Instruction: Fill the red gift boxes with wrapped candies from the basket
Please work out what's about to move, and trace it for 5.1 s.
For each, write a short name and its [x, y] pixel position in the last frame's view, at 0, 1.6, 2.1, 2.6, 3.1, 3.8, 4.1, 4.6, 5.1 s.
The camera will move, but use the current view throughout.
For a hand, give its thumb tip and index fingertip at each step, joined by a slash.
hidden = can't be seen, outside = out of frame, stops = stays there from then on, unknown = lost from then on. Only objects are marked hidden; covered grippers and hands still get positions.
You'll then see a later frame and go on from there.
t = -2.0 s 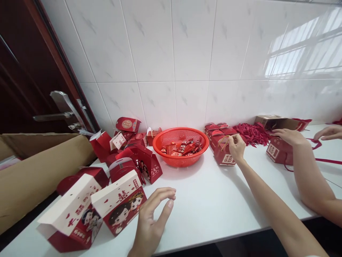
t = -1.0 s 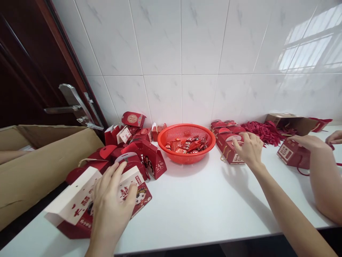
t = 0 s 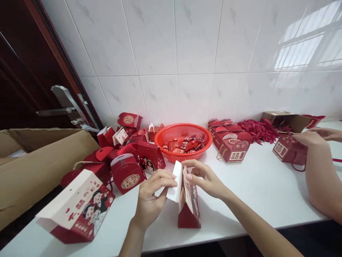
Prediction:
cream and red gift box with cartoon couple: [188, 198] [181, 194] stops
left hand: [170, 182]/[177, 191] [176, 185]/[178, 174] [164, 186]/[163, 167] [157, 180]/[162, 165] [152, 170]/[163, 160] [175, 149]/[175, 144] [169, 150]/[168, 147] [170, 152]/[167, 147] [171, 153]/[167, 148]
right hand: [185, 175]/[182, 166] [191, 154]/[183, 149] [190, 151]/[186, 150] [186, 134]/[188, 135] [183, 136]/[187, 140] [167, 144]/[163, 148] [169, 142]/[164, 137] [185, 157]/[178, 153] unknown

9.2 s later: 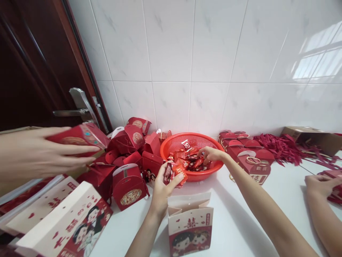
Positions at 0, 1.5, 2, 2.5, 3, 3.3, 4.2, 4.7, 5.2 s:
cream and red gift box with cartoon couple: [190, 226] [190, 226] [190, 226] [190, 226] [190, 226] [190, 226] [190, 223] [197, 225] [193, 208]
handful of red wrapped candies: [175, 173] [176, 173] [176, 172] [170, 171] [161, 177] [170, 192] [173, 185] [182, 177] [184, 173]
dark red wrapped candy: hidden hidden [193, 152] [196, 194] hidden hidden hidden hidden hidden
left hand: [182, 172]/[174, 163] [184, 173]/[176, 163] [185, 173]/[176, 163] [179, 171]/[168, 159] [172, 178]/[158, 161] [185, 196]/[170, 171] [180, 188]/[175, 171] [188, 181]/[186, 164] [190, 179]/[189, 161]
right hand: [205, 164]/[197, 158] [191, 173]/[189, 172] [195, 156]/[193, 153] [196, 196]/[189, 197] [199, 190]/[200, 198] [188, 197]/[189, 191] [195, 195]/[195, 199] [203, 202]/[201, 207] [204, 196]/[190, 182]

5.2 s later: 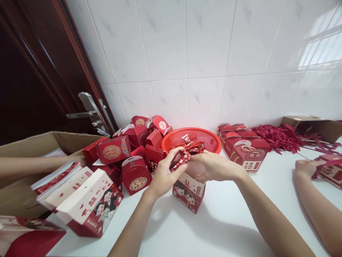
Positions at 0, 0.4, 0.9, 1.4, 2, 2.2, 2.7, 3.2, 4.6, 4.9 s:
cream and red gift box with cartoon couple: [190, 190] [190, 190] [189, 188] [188, 184] [189, 185] [190, 185] [190, 183] [190, 183] [200, 185] [250, 126]
handful of red wrapped candies: [180, 159] [183, 166] [186, 168] hidden hidden hidden hidden hidden hidden hidden
left hand: [185, 164]/[184, 150] [188, 170]/[191, 159] [176, 163]/[185, 157] [181, 164]/[184, 156] [182, 173]/[182, 160] [180, 175]/[180, 163] [183, 170]/[183, 160] [185, 171]/[187, 162] [187, 173]/[185, 161] [184, 181]/[185, 174]
right hand: [198, 178]/[186, 167] [195, 179]/[186, 165] [200, 175]/[207, 171] [196, 171]/[205, 173] [200, 167]/[202, 169] [195, 169]/[200, 168] [194, 166]/[202, 168] [191, 171]/[187, 172] [204, 165]/[209, 171] [278, 119]/[274, 126]

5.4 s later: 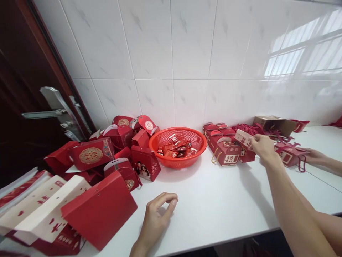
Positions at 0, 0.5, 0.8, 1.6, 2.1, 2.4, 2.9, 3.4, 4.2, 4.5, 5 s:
plain red gift box with handle slot: [100, 210] [100, 210] [115, 205] [174, 195] [174, 190] [175, 193] [175, 196] [175, 196] [175, 196] stops
right hand: [251, 138]/[248, 142] [242, 137]/[242, 135] [200, 155]/[197, 155] [178, 182]/[173, 178] [187, 166]/[184, 178] [185, 164]/[178, 169] [183, 140]/[182, 147] [186, 161]/[176, 154] [181, 146]/[180, 146] [186, 143]/[185, 141] [183, 161]/[176, 163]

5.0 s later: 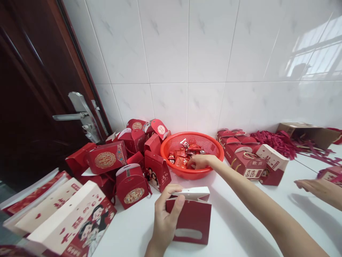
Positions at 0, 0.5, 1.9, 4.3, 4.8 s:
right hand: [196, 170]/[188, 171] [193, 170]/[183, 170] [197, 171]/[198, 170] [182, 169]/[174, 157] [184, 167]/[177, 164]

